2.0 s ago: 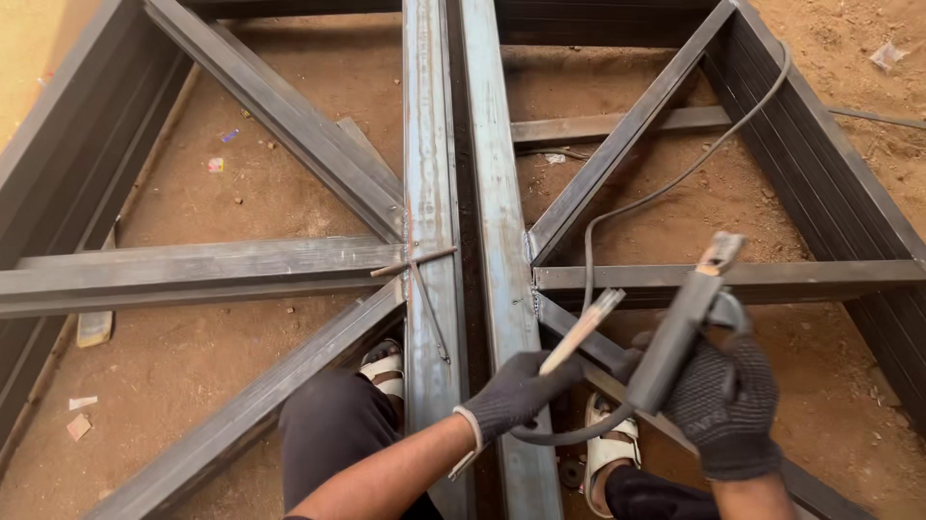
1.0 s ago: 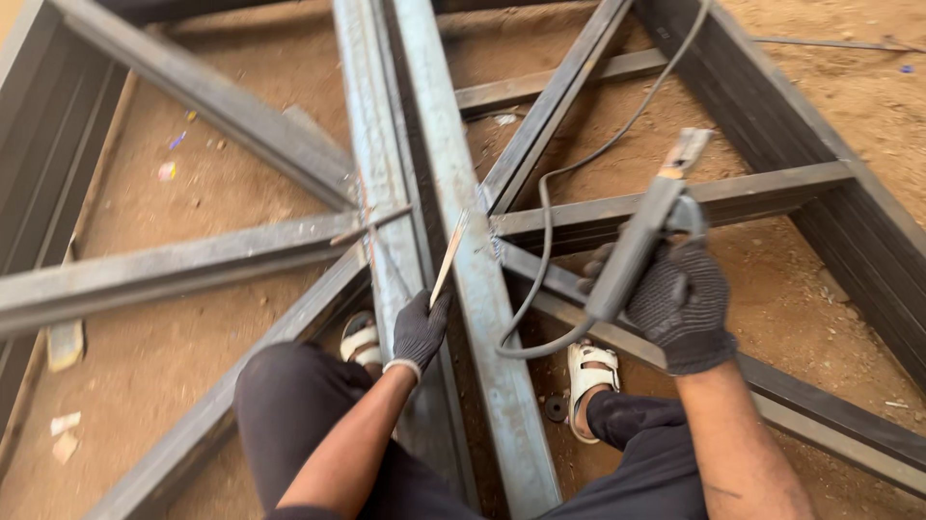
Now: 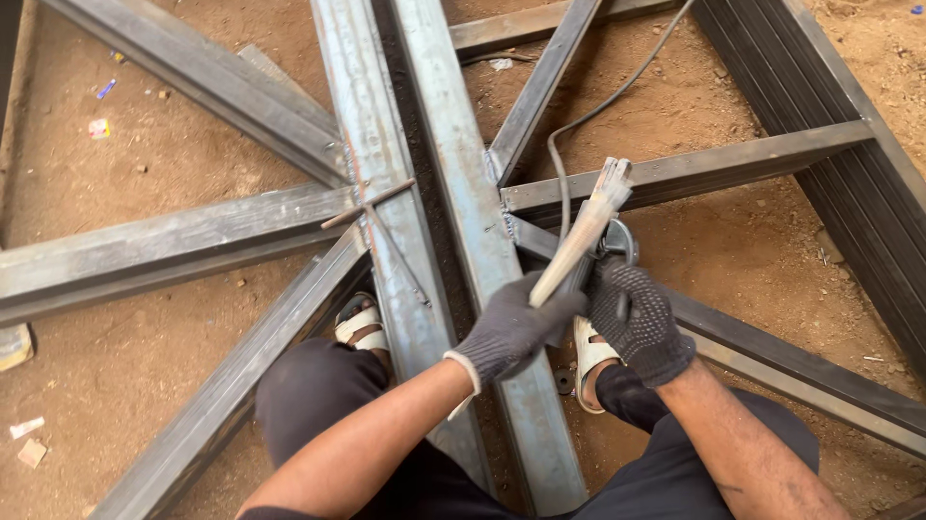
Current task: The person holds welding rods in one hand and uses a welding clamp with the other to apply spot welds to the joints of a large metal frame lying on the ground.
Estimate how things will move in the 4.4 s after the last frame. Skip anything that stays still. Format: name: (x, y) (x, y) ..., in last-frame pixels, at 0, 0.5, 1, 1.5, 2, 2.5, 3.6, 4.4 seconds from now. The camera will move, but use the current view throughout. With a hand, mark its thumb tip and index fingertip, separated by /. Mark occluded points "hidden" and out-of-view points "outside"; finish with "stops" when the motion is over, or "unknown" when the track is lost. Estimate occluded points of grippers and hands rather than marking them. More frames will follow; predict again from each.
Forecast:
bundle of welding rods: (564, 260) (429, 268) (338, 242) (403, 254) (404, 250) (403, 235) (392, 232) (405, 224)
grey welding clamp with cable: (590, 260) (484, 213) (371, 196) (434, 227) (424, 219) (421, 209) (413, 200) (426, 191)
T-shaped chipping hammer: (388, 238) (388, 238) (384, 240) (550, 363) (569, 224) (529, 236) (528, 226) (533, 258)
left hand: (581, 301)/(562, 291) (455, 260)/(484, 264) (356, 241)/(410, 238) (418, 254)/(465, 264) (428, 233)/(445, 249) (427, 219)/(443, 238) (419, 218)/(435, 236) (433, 209)/(452, 227)
right hand: (595, 304)/(589, 280) (406, 287)/(427, 270) (457, 253)/(456, 252) (565, 390)/(567, 392) (568, 255)/(561, 262) (539, 265)/(537, 267) (534, 258)/(539, 266) (555, 290)/(554, 275)

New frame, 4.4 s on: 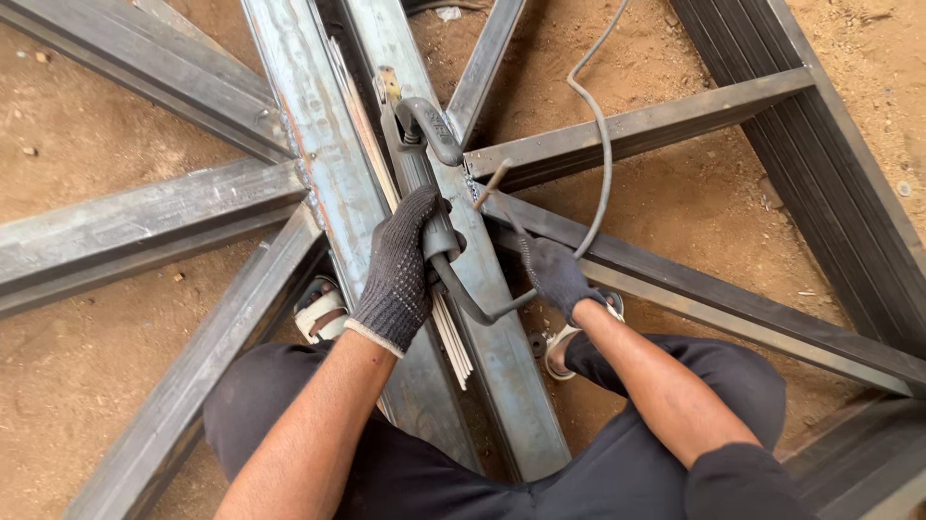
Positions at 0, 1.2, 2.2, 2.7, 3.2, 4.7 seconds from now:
bundle of welding rods: (394, 207) (398, 202) (394, 202) (390, 197) (359, 189) (386, 190)
grey welding clamp with cable: (415, 166) (423, 168) (424, 168) (412, 159) (382, 145) (417, 159)
T-shaped chipping hammer: (514, 221) (533, 189) (543, 186) (510, 232) (495, 213) (709, 199)
left hand: (427, 188)/(447, 205) (429, 192)/(445, 209) (428, 191)/(446, 209) (423, 180)/(445, 197) (394, 174)/(422, 187) (421, 186)/(436, 198)
right hand: (539, 253)/(536, 238) (536, 232)/(539, 241) (545, 221)/(549, 238) (530, 256)/(536, 258) (511, 239)/(517, 243) (696, 240)/(695, 247)

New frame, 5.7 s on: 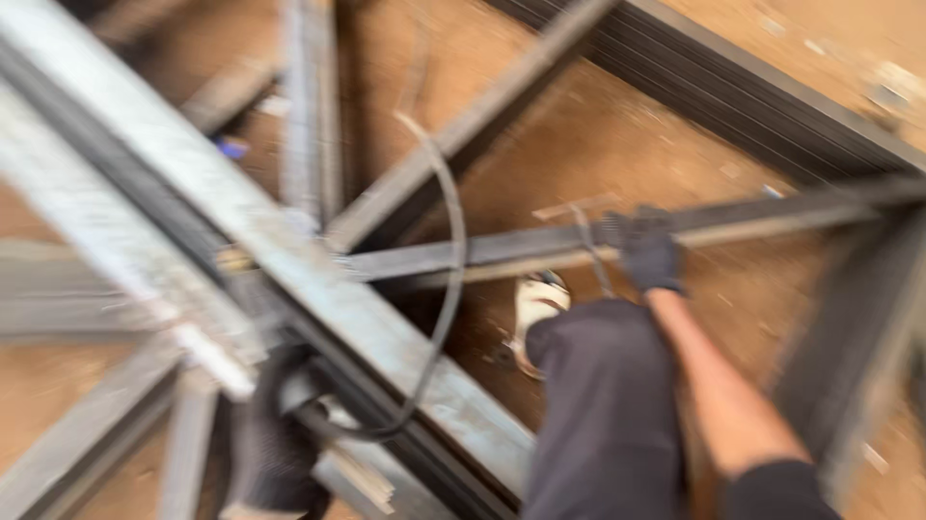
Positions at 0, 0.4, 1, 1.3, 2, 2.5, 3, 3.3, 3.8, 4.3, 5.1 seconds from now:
bundle of welding rods: (340, 462) (414, 361) (447, 350) (354, 363) (317, 355) (305, 321) (266, 368) (260, 385) (271, 389) (245, 376) (248, 340)
grey welding clamp with cable: (272, 325) (435, 339) (474, 335) (603, 201) (552, 254) (508, 269) (474, 305) (476, 306) (467, 343) (506, 279) (496, 366)
single welding rod: hidden hidden hidden hidden hidden hidden (333, 318) (307, 347) (314, 349) (335, 319) (324, 318)
left hand: (281, 355)/(306, 352) (448, 363)/(456, 381) (445, 381)/(438, 373) (365, 368)/(373, 375) (328, 341)/(338, 343) (323, 334)/(315, 334) (295, 366)/(282, 361) (290, 381)/(271, 383) (289, 388)/(271, 381) (281, 381)/(258, 381) (272, 342)/(242, 349)
right hand: (609, 221)/(625, 205) (514, 301)/(467, 312) (522, 320)/(488, 311) (663, 208)/(563, 200) (584, 266)/(497, 243) (548, 277)/(486, 265) (496, 358)/(476, 319) (507, 362)/(477, 300) (490, 386)/(459, 332) (533, 319)/(506, 277) (506, 414)/(491, 362)

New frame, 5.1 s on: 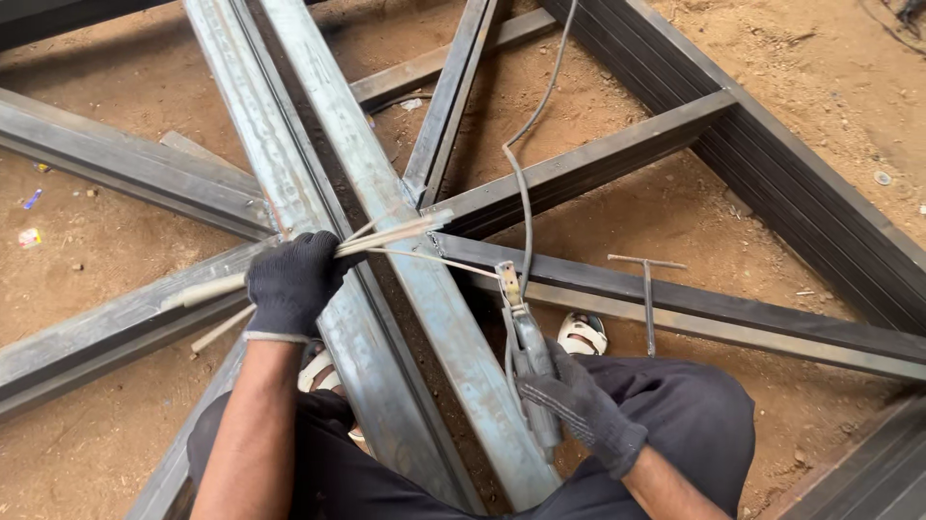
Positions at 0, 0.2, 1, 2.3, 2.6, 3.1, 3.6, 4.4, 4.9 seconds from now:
bundle of welding rods: (340, 250) (341, 252) (385, 284) (464, 318) (469, 318) (469, 321) (468, 320) (409, 303) (375, 327)
grey welding clamp with cable: (528, 347) (561, 333) (585, 307) (544, 294) (528, 303) (531, 303) (526, 301) (530, 260) (543, 277)
single welding rod: (405, 253) (425, 252) (492, 187) (470, 203) (455, 221) (455, 219) (460, 227) (482, 175) (496, 191)
left hand: (357, 258)/(332, 256) (359, 258)/(337, 252) (397, 255)/(407, 279) (481, 306)/(485, 328) (488, 313)/(489, 331) (489, 313)/(489, 330) (487, 314)/(489, 331) (427, 300)/(431, 314) (366, 286)/(372, 288)
right hand: (526, 387)/(523, 346) (577, 350)/(551, 327) (599, 297)/(580, 301) (533, 319)/(545, 295) (512, 325)/(534, 307) (514, 326)/(536, 305) (512, 328)/(534, 306) (517, 286)/(522, 276) (528, 287)/(528, 283)

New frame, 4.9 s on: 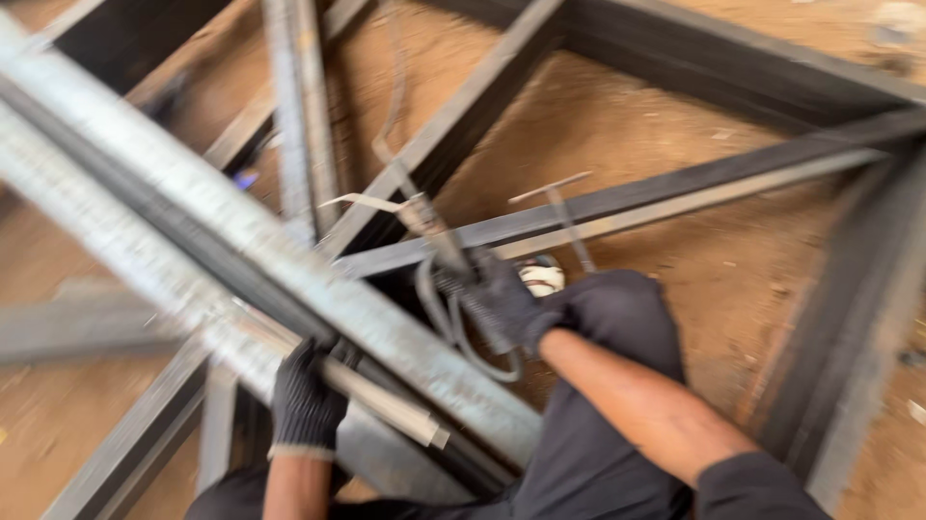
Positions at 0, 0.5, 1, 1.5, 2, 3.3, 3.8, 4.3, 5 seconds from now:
bundle of welding rods: (336, 373) (328, 359) (324, 360) (322, 363) (320, 361) (174, 423) outside outside (436, 358)
grey welding clamp with cable: (451, 257) (445, 280) (445, 289) (441, 289) (437, 292) (448, 271) (477, 270) (487, 252) (467, 276)
single welding rod: (362, 199) (347, 233) (349, 245) (348, 247) (351, 252) (330, 227) (338, 231) (370, 198) (361, 226)
left hand: (307, 341)/(315, 339) (321, 329)/(327, 336) (319, 332)/(323, 335) (317, 333)/(322, 336) (317, 333)/(320, 334) (130, 411)/(145, 417) outside unknown
right hand: (436, 277)/(446, 267) (432, 302)/(450, 284) (432, 317)/(456, 294) (430, 319)/(454, 295) (424, 323)/(448, 297) (442, 296)/(449, 280) (396, 285)/(395, 282) (484, 240)/(472, 245) (462, 302)/(466, 269)

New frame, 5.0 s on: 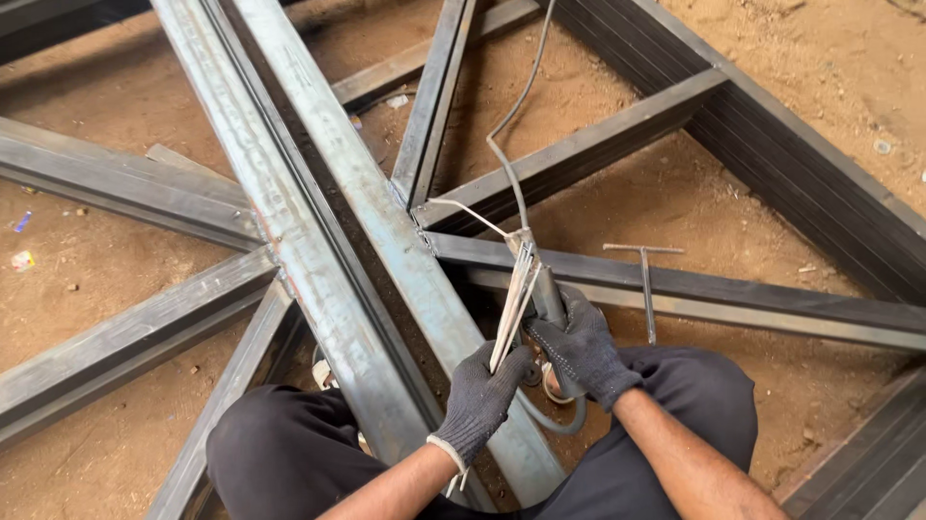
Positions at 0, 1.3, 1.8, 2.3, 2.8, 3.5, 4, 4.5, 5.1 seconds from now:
grey welding clamp with cable: (547, 296) (534, 296) (534, 298) (533, 298) (532, 299) (533, 299) (532, 296) stops
single welding rod: (467, 209) (450, 219) (448, 214) (447, 218) (449, 212) (449, 219) (447, 210) (449, 217) (445, 207)
right hand: (535, 319)/(546, 289) (522, 331)/(535, 298) (517, 332)/(530, 295) (515, 331)/(532, 293) (515, 329)/(531, 284) (515, 333)/(533, 296) (512, 328)/(532, 280) stops

